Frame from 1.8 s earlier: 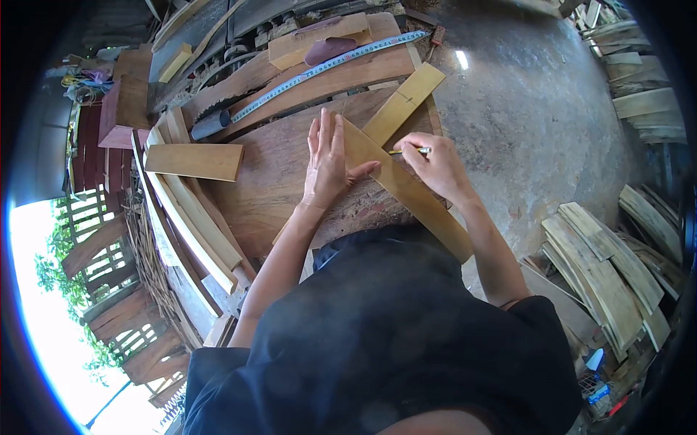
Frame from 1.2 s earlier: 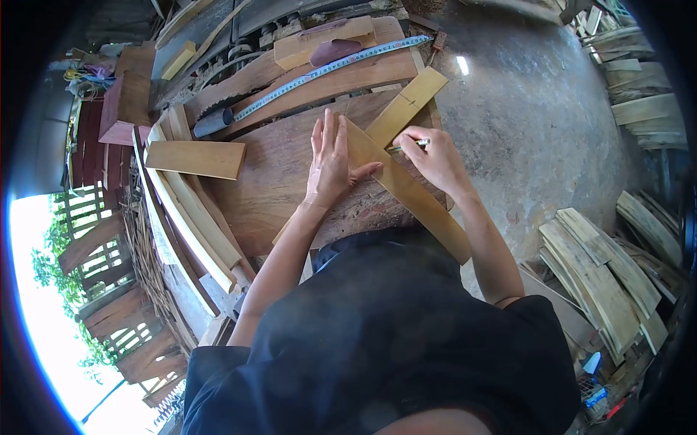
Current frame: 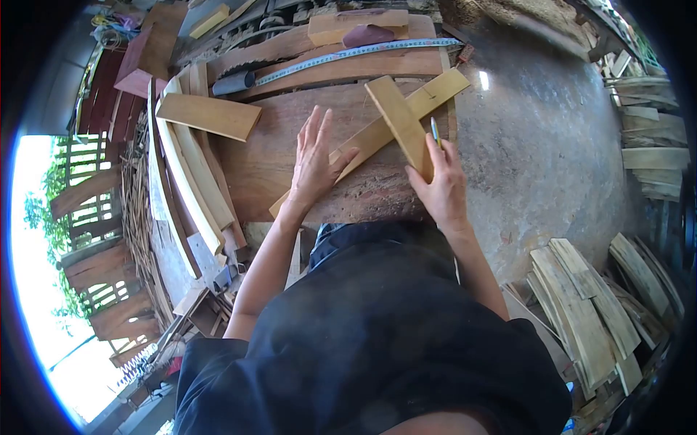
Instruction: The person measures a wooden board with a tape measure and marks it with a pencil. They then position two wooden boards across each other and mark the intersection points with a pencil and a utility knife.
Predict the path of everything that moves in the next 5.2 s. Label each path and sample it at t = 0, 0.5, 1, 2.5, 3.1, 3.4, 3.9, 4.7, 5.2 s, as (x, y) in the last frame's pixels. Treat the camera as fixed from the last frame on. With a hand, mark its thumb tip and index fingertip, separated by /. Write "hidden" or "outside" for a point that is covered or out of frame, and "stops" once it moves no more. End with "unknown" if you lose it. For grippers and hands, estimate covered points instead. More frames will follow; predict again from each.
yellow and black pencil: (436, 133) (377, 169) (364, 180) (356, 149) (357, 151) (378, 166) (370, 161) (361, 150) (357, 144)
shorter yellowish wooden board: (409, 134) (367, 189) (353, 198) (358, 199) (361, 201) hidden hidden hidden hidden
left hand: (357, 154)/(328, 112) (341, 176)/(314, 136) (330, 181)/(307, 139) (346, 182)/(312, 129) (346, 183)/(312, 129) unknown
right hand: (410, 171)/(429, 134) (364, 206)/(374, 172) (352, 215)/(360, 183) (346, 146)/(349, 145) (350, 149)/(351, 151) (365, 164)/(371, 168) (362, 155)/(365, 161) (353, 144)/(356, 149) (349, 141)/(350, 146)

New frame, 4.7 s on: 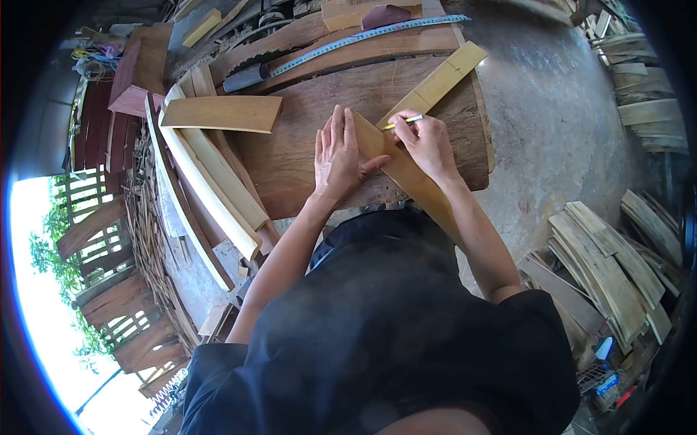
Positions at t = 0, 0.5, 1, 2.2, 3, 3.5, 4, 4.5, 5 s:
yellow and black pencil: (403, 123) (397, 118) (413, 126) (433, 157) (470, 161) (407, 158) stops
shorter yellowish wooden board: hidden hidden (410, 177) (411, 179) (443, 130) (387, 177) (391, 181) stops
long yellowish wooden board with pencil marks: (395, 113) (395, 113) (395, 113) (395, 113) (374, 146) (390, 133) (401, 124) stops
right hand: (395, 118)/(396, 123) (390, 115)/(390, 121) (404, 121)/(404, 125) (415, 148)/(419, 137) (441, 166)/(464, 143) (386, 195)/(399, 162) stops

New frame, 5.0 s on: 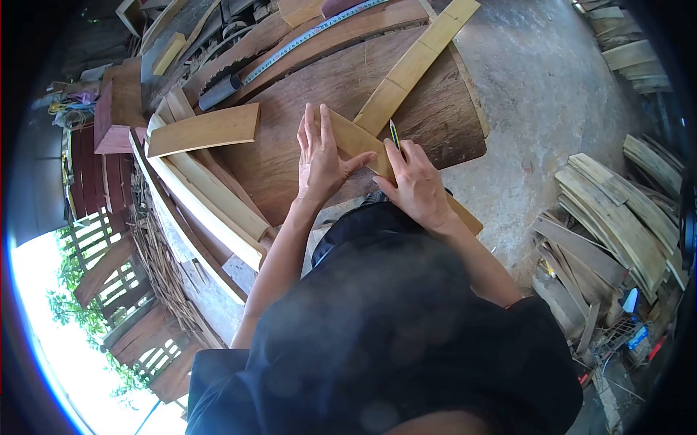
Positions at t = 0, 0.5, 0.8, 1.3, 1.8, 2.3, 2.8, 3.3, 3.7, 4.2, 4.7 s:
yellow and black pencil: (394, 135) (394, 135) (395, 136) (395, 135) (416, 123) (378, 124) (383, 134) (386, 135) (403, 147) (383, 131) (390, 134)
right hand: (380, 180)/(389, 141) (381, 177)/(389, 140) (381, 178)/(388, 141) (381, 179)/(388, 141) (403, 133)/(413, 99) (367, 117)/(362, 120) (368, 126)/(368, 126) (372, 128)/(369, 124) (388, 138)/(384, 136) (370, 124)/(366, 123) (377, 128)/(373, 126)

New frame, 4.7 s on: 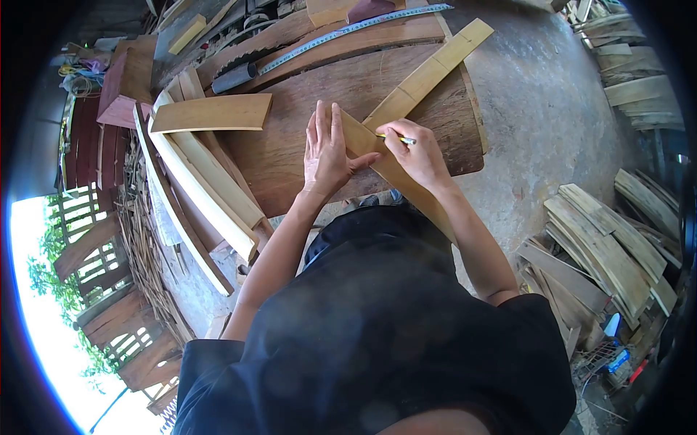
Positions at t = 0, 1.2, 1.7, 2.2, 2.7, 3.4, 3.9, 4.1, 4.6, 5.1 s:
yellow and black pencil: (397, 138) (395, 131) (428, 151) (422, 158) (457, 152) (491, 133) (479, 115) (459, 110) (462, 97) (464, 94)
shorter yellowish wooden board: (397, 174) (397, 174) (401, 176) (395, 140) (429, 121) (466, 97) (446, 90) (429, 92) (447, 105) (448, 105)
long yellowish wooden board with pencil marks: (392, 108) (392, 108) (392, 108) (392, 108) (379, 114) (370, 113) (373, 112) (453, 40) stops
left hand: (378, 158)/(333, 105) (379, 158)/(333, 106) (380, 157)/(334, 105) (365, 158)/(323, 108) (331, 181)/(317, 155) (313, 187)/(296, 161) (309, 193)/(288, 167) (369, 128)/(340, 97) (430, 83)/(397, 41) (432, 89)/(400, 39)
right hand: (386, 131)/(382, 129) (387, 121)/(382, 127) (406, 138)/(405, 139) (401, 170)/(416, 137) (433, 159)/(455, 129) (467, 135)/(488, 110) (462, 124)/(474, 93) (443, 124)/(452, 92) (446, 119)/(457, 86) unknown

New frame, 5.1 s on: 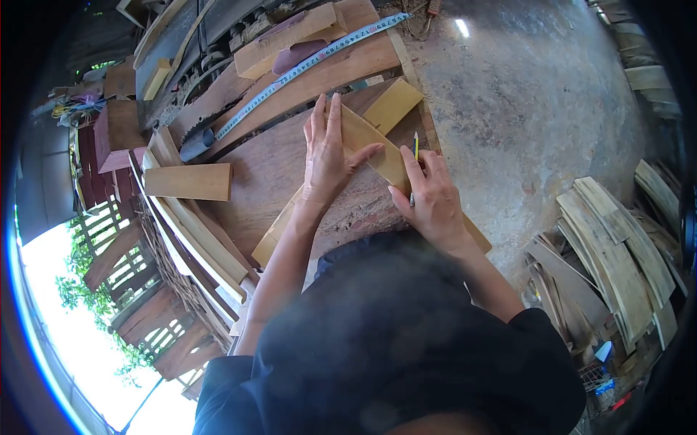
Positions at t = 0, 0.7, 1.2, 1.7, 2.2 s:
yellow and black pencil: (415, 160) (416, 157) (423, 152) (421, 127) (394, 137)

